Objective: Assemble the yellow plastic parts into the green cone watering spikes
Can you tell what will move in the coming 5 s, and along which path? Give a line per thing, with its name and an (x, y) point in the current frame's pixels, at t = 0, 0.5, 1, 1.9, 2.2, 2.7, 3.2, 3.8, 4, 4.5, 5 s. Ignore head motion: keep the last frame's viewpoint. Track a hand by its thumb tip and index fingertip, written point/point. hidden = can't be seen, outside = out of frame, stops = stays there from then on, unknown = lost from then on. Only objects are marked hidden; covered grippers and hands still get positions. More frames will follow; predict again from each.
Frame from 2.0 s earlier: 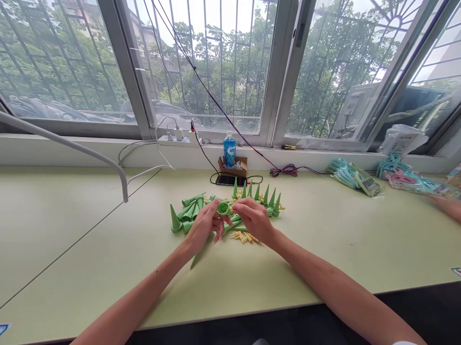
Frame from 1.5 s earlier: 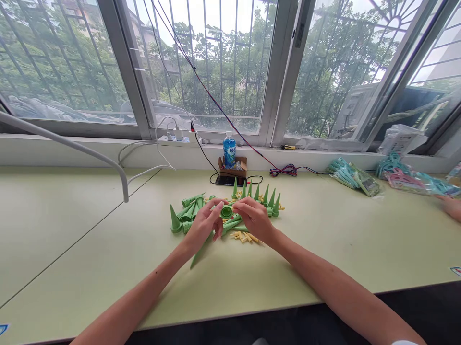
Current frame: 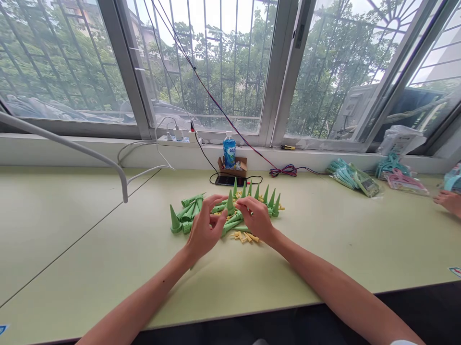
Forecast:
green cone watering spike: (230, 204) (226, 211) (228, 212) (226, 208) (223, 209) (223, 212) (225, 214) (226, 204) (229, 204) (224, 210) (229, 212)
left hand: (227, 212)/(225, 199) (226, 202)/(227, 204) (233, 217)/(229, 201) (222, 200)/(225, 216) (220, 199)/(233, 218) (224, 203)/(232, 212) (225, 206)/(230, 203) (231, 214)/(219, 189) (226, 205)/(218, 192) (223, 201)/(226, 210) (234, 214)/(229, 202)

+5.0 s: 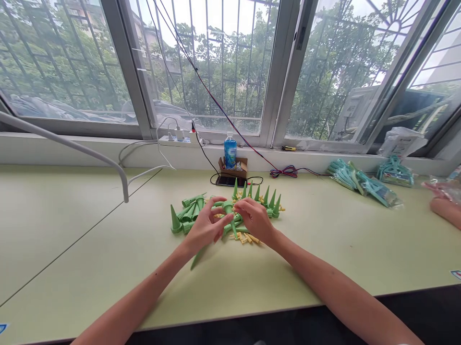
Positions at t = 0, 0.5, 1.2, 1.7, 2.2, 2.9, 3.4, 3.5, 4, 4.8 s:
left hand: (235, 215)/(229, 203) (232, 211)/(225, 199) (223, 200)/(228, 219) (227, 205)/(229, 203) (232, 213)/(227, 195) (222, 200)/(222, 204) (226, 202)/(226, 209) (227, 204)/(227, 208) (233, 215)/(226, 200) (223, 199)/(224, 211)

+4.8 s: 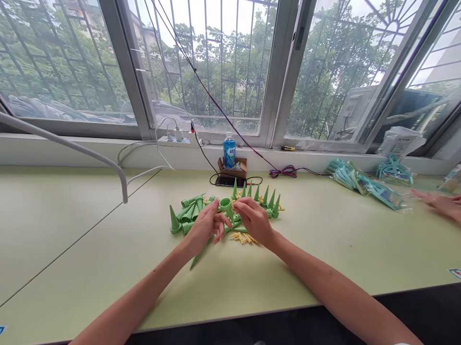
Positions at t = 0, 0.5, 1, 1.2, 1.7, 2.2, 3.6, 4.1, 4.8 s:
green cone watering spike: (226, 207) (224, 210) (228, 209) (227, 206) (231, 201) (225, 210) (225, 209) (229, 204) (219, 213)
left hand: (222, 200)/(223, 211) (223, 202)/(227, 209) (229, 211)/(226, 195) (231, 216)/(226, 194) (225, 207)/(223, 200) (223, 202)/(227, 210) (230, 212)/(224, 200) (227, 207)/(223, 199) (219, 201)/(230, 205)

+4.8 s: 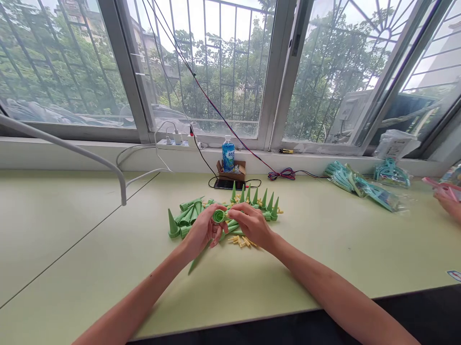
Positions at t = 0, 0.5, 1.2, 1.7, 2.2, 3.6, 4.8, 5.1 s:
green cone watering spike: (218, 217) (222, 218) (224, 207) (228, 205) (222, 216) (225, 209) (224, 206) (228, 204)
left hand: (218, 205)/(229, 208) (223, 208)/(225, 206) (229, 217)/(222, 200) (224, 210)/(222, 204) (225, 207)/(226, 212) (222, 205)/(222, 214) (229, 217)/(221, 198) (224, 210)/(220, 200)

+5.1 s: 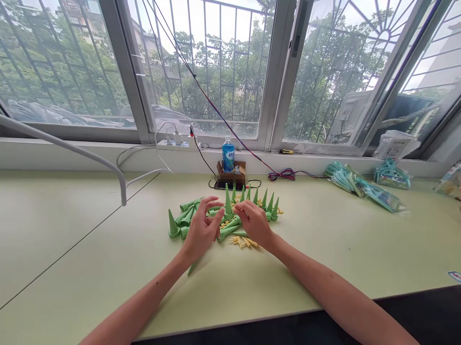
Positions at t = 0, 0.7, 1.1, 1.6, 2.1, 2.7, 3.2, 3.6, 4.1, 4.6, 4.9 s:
green cone watering spike: (228, 204) (224, 216) (226, 218) (228, 213) (222, 212) (228, 215) (226, 210) (230, 204) (225, 214) (229, 215) (228, 216)
left hand: (225, 210)/(220, 201) (225, 207)/(228, 207) (229, 214)/(225, 207) (228, 214)/(223, 204) (220, 203)/(221, 214) (228, 213)/(226, 206) (229, 222)/(227, 202) (228, 216)/(221, 199) (224, 207)/(224, 209) (232, 221)/(225, 206) (231, 218)/(227, 206)

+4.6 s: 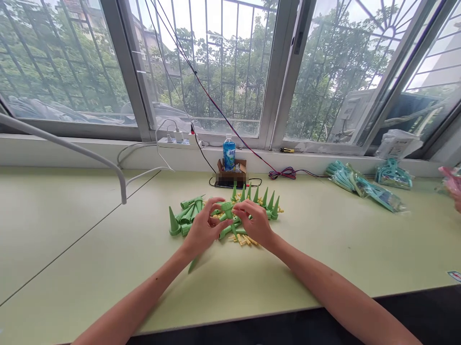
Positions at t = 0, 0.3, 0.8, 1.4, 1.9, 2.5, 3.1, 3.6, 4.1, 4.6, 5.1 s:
green cone watering spike: (229, 213) (228, 214) (227, 216) (226, 219) (225, 219) (223, 223) (220, 224) (219, 224) (218, 223) (229, 213) (225, 215)
left hand: (232, 219)/(226, 204) (231, 216)/(227, 204) (230, 212)/(225, 204) (230, 214)/(226, 206) (227, 209)/(227, 203) (228, 210)/(225, 209) (227, 211)/(225, 212) (227, 211)/(225, 214) (227, 210)/(224, 212) (233, 215)/(232, 208) (230, 210)/(225, 224)
right hand: (236, 209)/(233, 214) (234, 209)/(232, 210) (235, 207)/(233, 213) (233, 209)/(237, 221) (234, 206)/(239, 220) (228, 213)/(238, 225) (224, 216)/(233, 227) (224, 215)/(232, 227) (225, 214)/(231, 227) (235, 206)/(239, 225) (225, 222)/(233, 231)

